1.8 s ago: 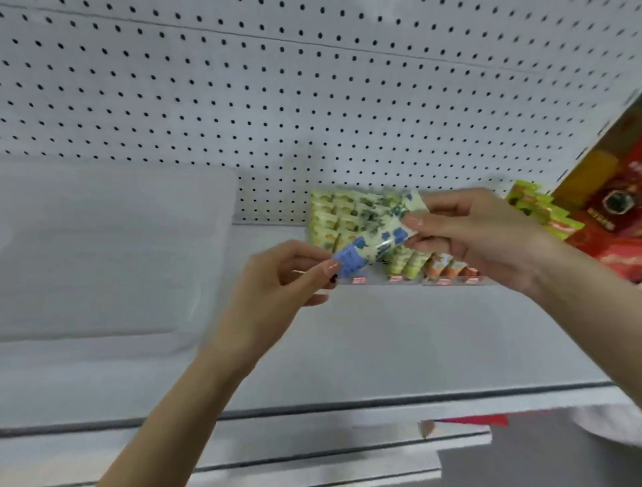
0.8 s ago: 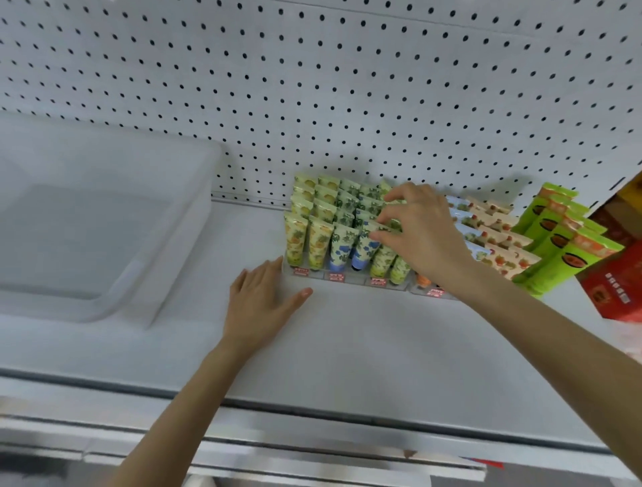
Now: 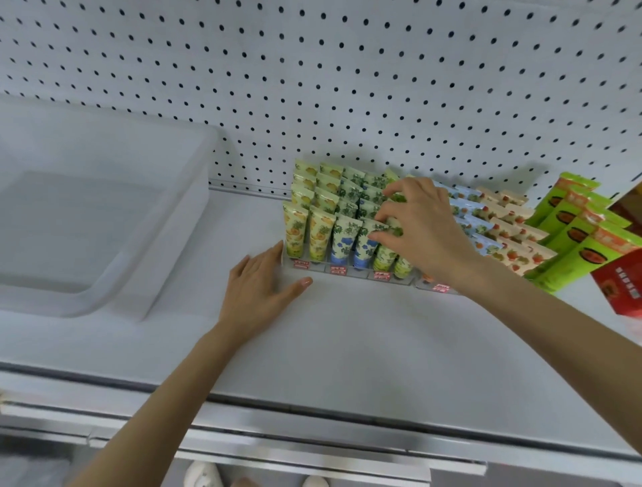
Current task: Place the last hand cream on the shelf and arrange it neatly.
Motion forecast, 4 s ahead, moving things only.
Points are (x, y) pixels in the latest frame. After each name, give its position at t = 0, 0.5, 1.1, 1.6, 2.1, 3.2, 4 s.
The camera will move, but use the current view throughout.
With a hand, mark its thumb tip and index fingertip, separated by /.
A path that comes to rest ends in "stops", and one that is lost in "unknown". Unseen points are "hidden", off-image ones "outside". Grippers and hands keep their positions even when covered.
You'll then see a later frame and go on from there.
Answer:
right hand: (370, 232)/(378, 219) (353, 188)/(358, 190) (351, 194)/(362, 200) (351, 195)/(361, 203) (348, 193)/(360, 201) (390, 169)/(400, 177) (395, 171)/(402, 176)

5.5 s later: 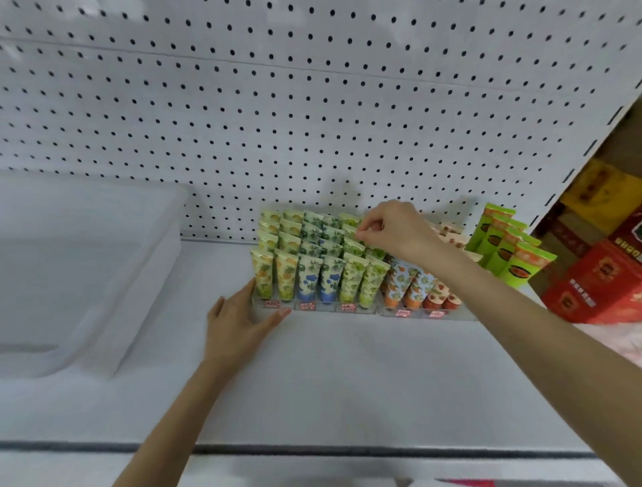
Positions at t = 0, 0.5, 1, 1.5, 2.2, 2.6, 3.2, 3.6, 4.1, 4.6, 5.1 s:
left hand: (284, 306)/(264, 273) (285, 305)/(264, 275) (283, 304)/(264, 274) (284, 304)/(263, 275) (291, 303)/(240, 266) (301, 302)/(268, 280) (294, 301)/(267, 278) stops
right hand: (354, 233)/(359, 235) (344, 234)/(354, 238) (350, 237)/(357, 241) (352, 237)/(359, 243) (472, 209)/(476, 208) (459, 241)/(459, 242) (414, 233)/(421, 237) (414, 232)/(420, 238) (438, 229)/(445, 231) (411, 218)/(419, 223) (407, 218)/(419, 225)

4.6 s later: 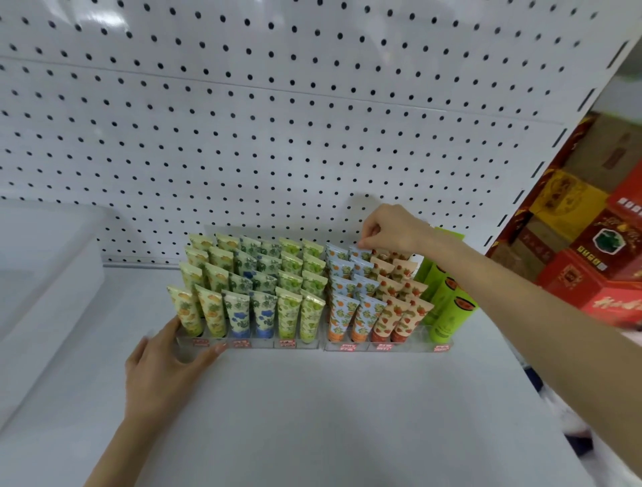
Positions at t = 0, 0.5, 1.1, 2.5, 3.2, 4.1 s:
right hand: (356, 242)/(365, 248) (352, 243)/(366, 249) (334, 241)/(343, 245) (388, 281)/(394, 282) (389, 280)/(401, 285) (334, 274)/(349, 278)

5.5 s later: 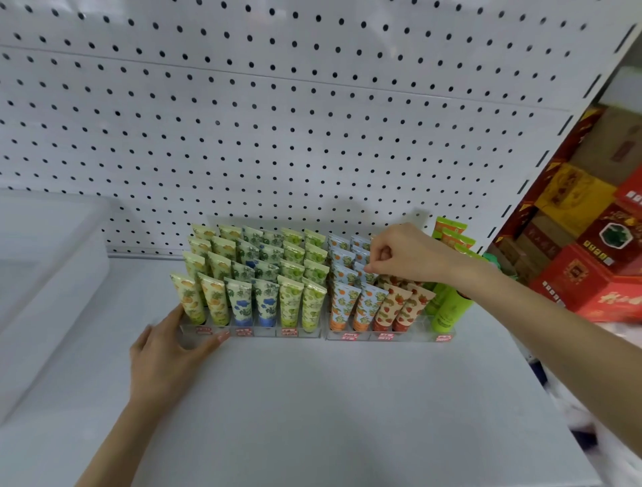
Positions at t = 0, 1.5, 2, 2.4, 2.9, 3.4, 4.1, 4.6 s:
right hand: (362, 266)/(376, 272) (403, 241)/(412, 242) (406, 254)/(419, 251) (406, 251)/(420, 250) (374, 230)/(385, 233) (378, 235)/(386, 240) (375, 235)/(382, 239) (405, 260)/(416, 263)

